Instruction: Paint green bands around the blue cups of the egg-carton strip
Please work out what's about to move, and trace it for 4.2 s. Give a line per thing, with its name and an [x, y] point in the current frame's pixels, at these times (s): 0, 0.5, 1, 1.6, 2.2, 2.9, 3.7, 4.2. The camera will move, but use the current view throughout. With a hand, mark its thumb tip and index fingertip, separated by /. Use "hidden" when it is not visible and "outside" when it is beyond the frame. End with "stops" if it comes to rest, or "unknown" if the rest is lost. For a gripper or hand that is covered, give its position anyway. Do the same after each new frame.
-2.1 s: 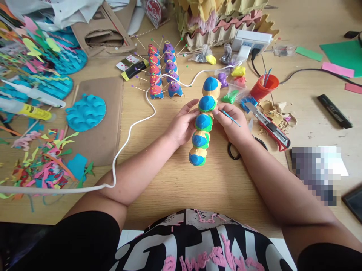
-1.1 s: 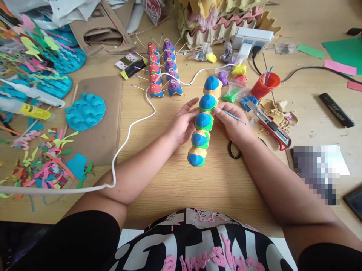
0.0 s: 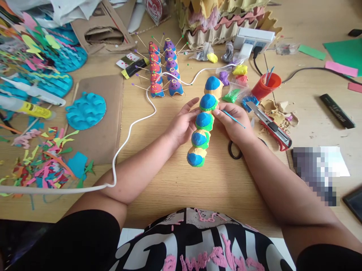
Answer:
yellow egg-carton strip with blue tips: [204, 122] [206, 122] [205, 122] [208, 124] [202, 134] stops
thin blue stick tool: [232, 119] [235, 118] [233, 118] [231, 118] [233, 117] [230, 120] [226, 124] [225, 125]
small clear bag of green clay: [231, 95] [231, 95] [231, 95] [231, 95] [231, 95] [229, 92] [217, 111] [216, 112]
left hand: [200, 102]/[196, 95] [201, 102]/[199, 96] [202, 107]/[198, 96] [199, 115]/[200, 102] [191, 117]/[196, 102] [194, 107]/[196, 100] [209, 112]/[207, 111] [205, 111]/[206, 113]
right hand: [213, 109]/[213, 115] [216, 108]/[214, 114] [212, 109]/[212, 114] [217, 111]/[210, 113] [228, 109]/[224, 111] [226, 98]/[236, 97] [218, 118]/[216, 106] [206, 119]/[213, 106]

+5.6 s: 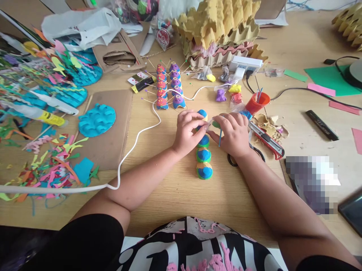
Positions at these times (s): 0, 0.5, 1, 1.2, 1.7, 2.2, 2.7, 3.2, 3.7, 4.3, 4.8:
thin blue stick tool: [220, 137] [235, 138] [238, 138] [226, 141] [225, 139] [224, 144] [222, 147] [224, 132] [222, 135] [220, 136] [219, 137]
right hand: [209, 129]/[212, 119] [229, 137]/[227, 116] [226, 122]/[220, 123] [208, 130]/[215, 133] [215, 129]/[221, 136] [215, 129]/[219, 139] [214, 132]/[214, 139] [206, 131]/[213, 111] [207, 131]/[208, 118] [209, 131]/[206, 111] [206, 132]/[204, 114]

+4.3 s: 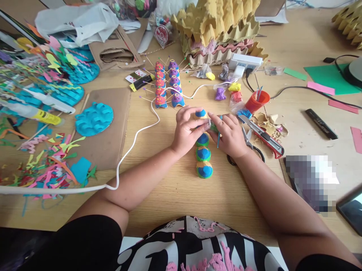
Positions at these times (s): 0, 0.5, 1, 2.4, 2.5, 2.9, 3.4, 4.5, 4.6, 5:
thin blue stick tool: [219, 135] [219, 136] [228, 130] [233, 132] [234, 132] [233, 132] [233, 132] [219, 133] [220, 133] [221, 131]
small clear bag of green clay: [212, 126] [212, 126] [222, 119] [217, 128] [217, 128] [215, 130] [217, 131] [224, 113] [228, 116] [228, 116]
left hand: [206, 125]/[209, 121] [208, 124]/[207, 124] [196, 115]/[199, 114] [211, 127]/[206, 126] [211, 127]/[206, 126] [209, 125]/[203, 127] [210, 125]/[205, 126] [200, 115]/[199, 115] stops
right hand: [208, 130]/[205, 110] [206, 131]/[204, 113] [213, 122]/[217, 108] [216, 122]/[213, 126] [217, 121]/[214, 124] [213, 124]/[213, 126] [214, 124]/[214, 126] [207, 126]/[207, 119] [209, 125]/[206, 120] [210, 123]/[205, 121]

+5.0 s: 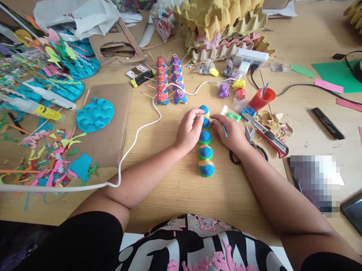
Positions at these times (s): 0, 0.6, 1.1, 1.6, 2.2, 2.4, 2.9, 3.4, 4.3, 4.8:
yellow egg-carton strip with blue tips: [205, 139] [211, 137] [215, 135] [218, 136] stops
thin blue stick tool: [224, 129] [233, 123] hidden hidden hidden hidden hidden hidden hidden hidden
left hand: [202, 114]/[203, 113] [207, 117]/[203, 113] [212, 122]/[207, 113] [214, 122]/[207, 112] [214, 123]/[209, 114] [215, 123]/[209, 114] [213, 122]/[207, 120] [210, 119]/[210, 116] [215, 126]/[213, 120] [216, 126]/[211, 122]
right hand: [213, 121]/[208, 119] [217, 115]/[216, 117] [223, 112]/[226, 117] [223, 112]/[227, 118] [222, 114]/[225, 118] [221, 115]/[224, 119] [220, 112]/[226, 119] [222, 110]/[228, 120] [223, 110]/[228, 119] [221, 112]/[227, 119]

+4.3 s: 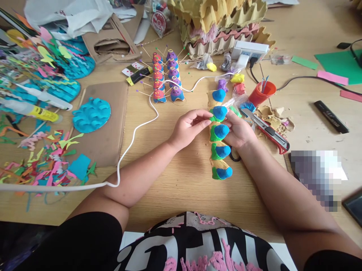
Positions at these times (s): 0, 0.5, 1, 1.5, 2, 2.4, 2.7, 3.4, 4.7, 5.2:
yellow egg-carton strip with blue tips: [219, 132] [217, 134] [216, 133] [216, 133] [217, 133] [217, 134] [218, 133] [211, 134] [200, 132] [201, 133]
thin blue stick tool: hidden hidden hidden hidden hidden hidden hidden [237, 118] [232, 122] [230, 122]
left hand: [212, 122]/[211, 116] [213, 122]/[209, 119] [211, 118]/[204, 116] [208, 115]/[203, 115] [209, 116]/[204, 114] [213, 120]/[205, 115] [213, 121]/[206, 116] [207, 109]/[210, 115] [197, 106]/[209, 117] [199, 108]/[206, 120]
right hand: [220, 105]/[227, 115] [219, 108]/[225, 115] [219, 107]/[226, 115] [220, 106]/[227, 115] [220, 106]/[228, 115] [221, 108]/[227, 115] [222, 108]/[227, 115] [220, 109]/[225, 113] [218, 117]/[222, 117] [215, 116]/[220, 119]

